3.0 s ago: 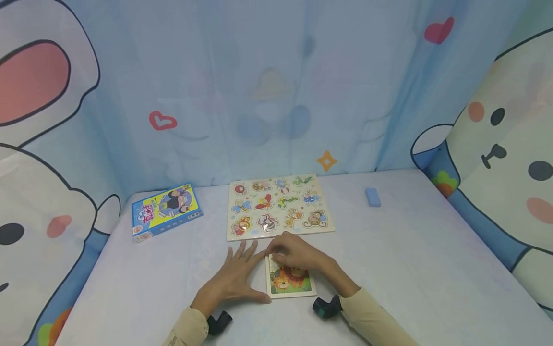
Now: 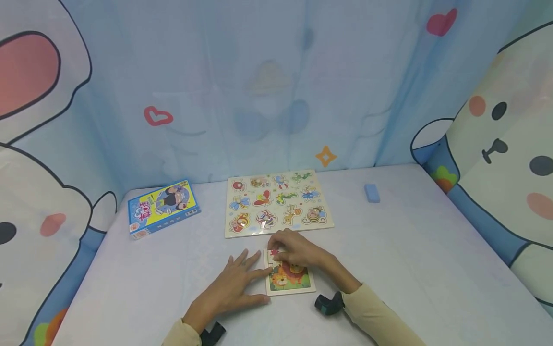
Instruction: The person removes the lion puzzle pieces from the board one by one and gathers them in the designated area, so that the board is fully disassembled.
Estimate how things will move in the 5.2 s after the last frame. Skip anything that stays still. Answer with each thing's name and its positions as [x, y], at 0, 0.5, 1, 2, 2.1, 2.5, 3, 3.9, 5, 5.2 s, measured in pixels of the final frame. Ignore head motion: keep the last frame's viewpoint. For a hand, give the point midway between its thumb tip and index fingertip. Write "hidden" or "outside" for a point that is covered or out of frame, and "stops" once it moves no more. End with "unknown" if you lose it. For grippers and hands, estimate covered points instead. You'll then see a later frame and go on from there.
cream puzzle piece with pink mark: [275, 254] [274, 255] [273, 255] [274, 254] [274, 254] [275, 254] [276, 251] [295, 238] [328, 247] [329, 247]
left hand: [287, 280] [288, 280] [288, 281] [299, 276] stops
right hand: [286, 252] [286, 251] [285, 250] [286, 250] [286, 250] [286, 249] [287, 246] [307, 232] [340, 240] [340, 240]

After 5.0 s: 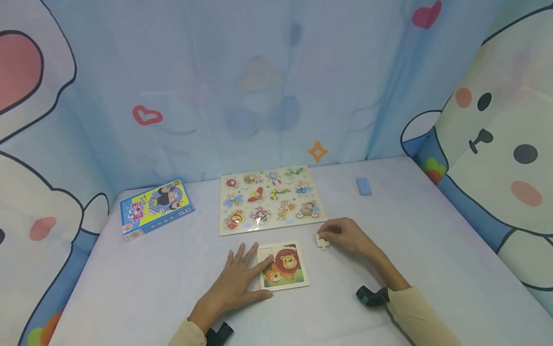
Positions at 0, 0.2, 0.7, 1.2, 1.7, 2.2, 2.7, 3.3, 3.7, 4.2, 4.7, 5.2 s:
right hand: [333, 233] [333, 234] [332, 235] [326, 232] [290, 242] [289, 249] [292, 246] [293, 246] [293, 245] [291, 246] [291, 244] [291, 250]

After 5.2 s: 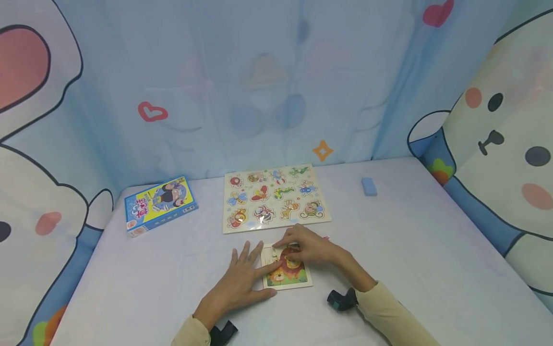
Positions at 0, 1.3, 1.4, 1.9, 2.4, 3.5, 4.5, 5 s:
cream puzzle piece with brown patch: [284, 249] [321, 223] [333, 229] [343, 236] stops
right hand: [295, 250] [339, 223] [346, 226] [358, 235] [358, 237] [298, 251] [303, 252] [303, 251]

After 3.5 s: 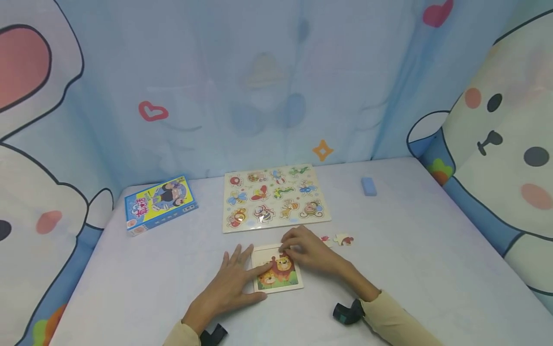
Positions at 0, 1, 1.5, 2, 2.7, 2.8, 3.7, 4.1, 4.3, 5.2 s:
puzzle piece with lion mane: [284, 252] hidden hidden hidden [286, 252] [286, 253] [289, 245] [332, 229] [349, 229] [364, 238]
right hand: [298, 250] [302, 251] [303, 251] [302, 250] [299, 252] [300, 253] [305, 242] [345, 227] [363, 228] [377, 234]

